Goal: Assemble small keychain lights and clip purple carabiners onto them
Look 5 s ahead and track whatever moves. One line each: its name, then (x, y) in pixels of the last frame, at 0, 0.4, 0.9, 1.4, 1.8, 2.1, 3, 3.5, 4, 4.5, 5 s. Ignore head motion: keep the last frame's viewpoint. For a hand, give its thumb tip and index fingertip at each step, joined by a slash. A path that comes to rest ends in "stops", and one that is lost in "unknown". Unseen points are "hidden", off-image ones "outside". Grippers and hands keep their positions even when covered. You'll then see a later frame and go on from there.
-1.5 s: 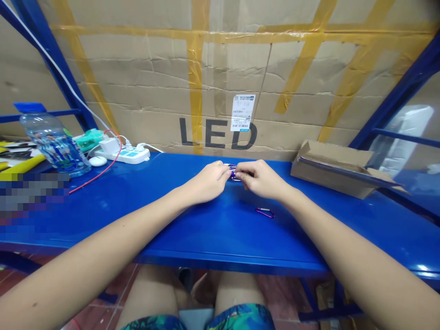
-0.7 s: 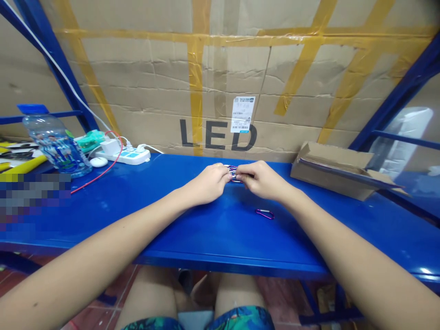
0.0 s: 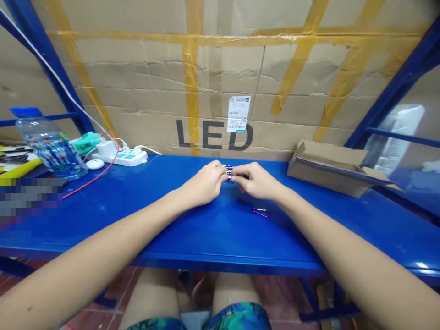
purple carabiner: (261, 213) (261, 213) (261, 213) (261, 213) (247, 207) (239, 200) stops
left hand: (227, 174)/(227, 182) (229, 179)/(227, 182) (229, 177)/(229, 179) (227, 173)/(229, 169) (229, 175)/(229, 175) stops
right hand: (233, 178)/(240, 186) (232, 179)/(240, 186) (232, 176)/(238, 183) (250, 192)/(255, 191) (256, 209)/(251, 209) (246, 203)/(241, 201) (240, 191)/(239, 193) (234, 175)/(234, 176) (232, 171)/(233, 177) (234, 170)/(236, 174) (235, 170)/(236, 175)

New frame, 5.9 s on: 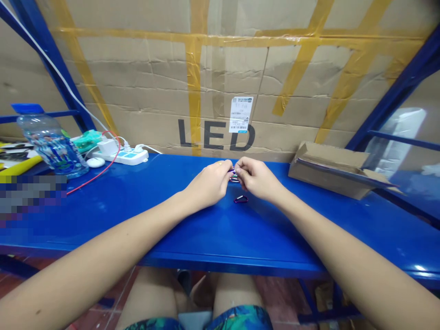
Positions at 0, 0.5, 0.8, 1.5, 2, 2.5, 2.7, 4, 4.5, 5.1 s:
purple keychain light: (231, 171) (229, 170) (219, 169) (221, 179) (222, 174) (224, 173) (225, 172) (223, 173) (226, 173) (227, 172)
purple carabiner: (241, 199) (241, 199) (239, 199) (233, 189) (232, 176) stops
left hand: (231, 173)/(233, 176) (229, 171)/(231, 172) (222, 167)/(225, 165) (226, 183)/(228, 185) (230, 179)/(228, 182) (232, 178)/(222, 181) (233, 178)/(224, 179) (228, 171)/(227, 176) stops
right hand: (236, 169)/(238, 175) (237, 169)/(236, 170) (243, 193)/(242, 196) (237, 194)/(236, 197) (230, 175)/(235, 178) (232, 177)/(238, 177) (235, 175)/(239, 176) (237, 172)/(235, 176) (237, 174)/(236, 177) (233, 174)/(232, 179)

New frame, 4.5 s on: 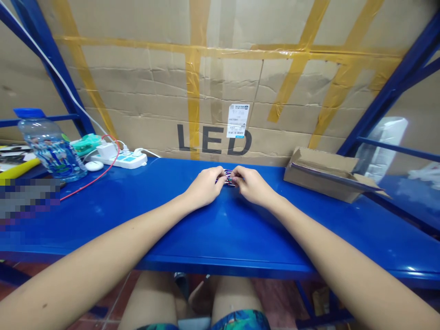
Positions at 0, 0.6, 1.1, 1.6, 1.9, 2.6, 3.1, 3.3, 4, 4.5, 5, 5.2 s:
left hand: (226, 176)/(225, 182) (225, 176)/(225, 182) (223, 177)/(222, 181) (224, 176)/(225, 177) (221, 178)/(225, 175) (226, 182)/(232, 176) (229, 180)/(227, 178) (225, 179)/(224, 177) (225, 173)/(228, 161) (194, 141)/(218, 153) (201, 144)/(221, 157) (201, 144)/(222, 159)

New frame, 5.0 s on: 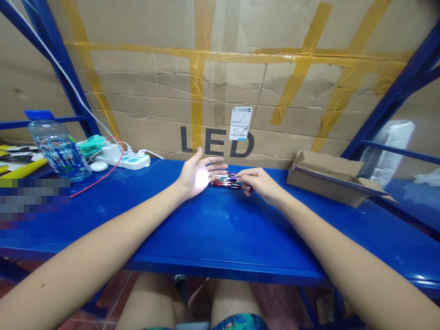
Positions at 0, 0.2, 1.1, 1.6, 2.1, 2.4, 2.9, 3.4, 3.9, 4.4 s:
purple keychain light: (232, 175) (231, 175) (232, 175) (230, 175) (230, 176) (231, 175) (231, 175) (230, 175) (232, 164) (216, 168)
left hand: (203, 146)/(224, 160) (204, 146)/(224, 161) (205, 146)/(225, 164) (206, 147)/(225, 165) (206, 148)/(225, 165) (205, 147)/(224, 165) (205, 147)/(223, 164) (205, 147)/(223, 164) (198, 150)/(206, 164) (199, 157)/(205, 169)
right hand: (238, 180)/(238, 184) (238, 180)/(238, 184) (239, 179)/(235, 183) (238, 179)/(238, 185) (237, 179)/(237, 185) (238, 174)/(239, 181) (238, 174)/(239, 183) (238, 174)/(240, 182) (235, 165)/(234, 168) (220, 167)/(217, 170)

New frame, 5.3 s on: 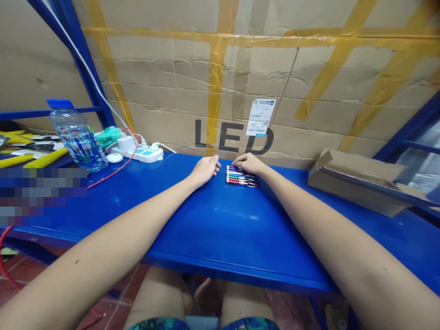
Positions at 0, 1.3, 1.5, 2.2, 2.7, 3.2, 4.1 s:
left hand: (217, 154)/(221, 168) (221, 174)/(221, 177) (220, 175)/(221, 177) (230, 174)/(231, 177) (241, 186)/(240, 186) (245, 192)/(241, 193) (243, 184)/(243, 182)
right hand: (236, 165)/(231, 167) (264, 164)/(256, 164) (266, 173)/(257, 176) (260, 183)/(257, 188) (257, 187)/(252, 190) (251, 192)/(249, 190) (247, 185)/(252, 187)

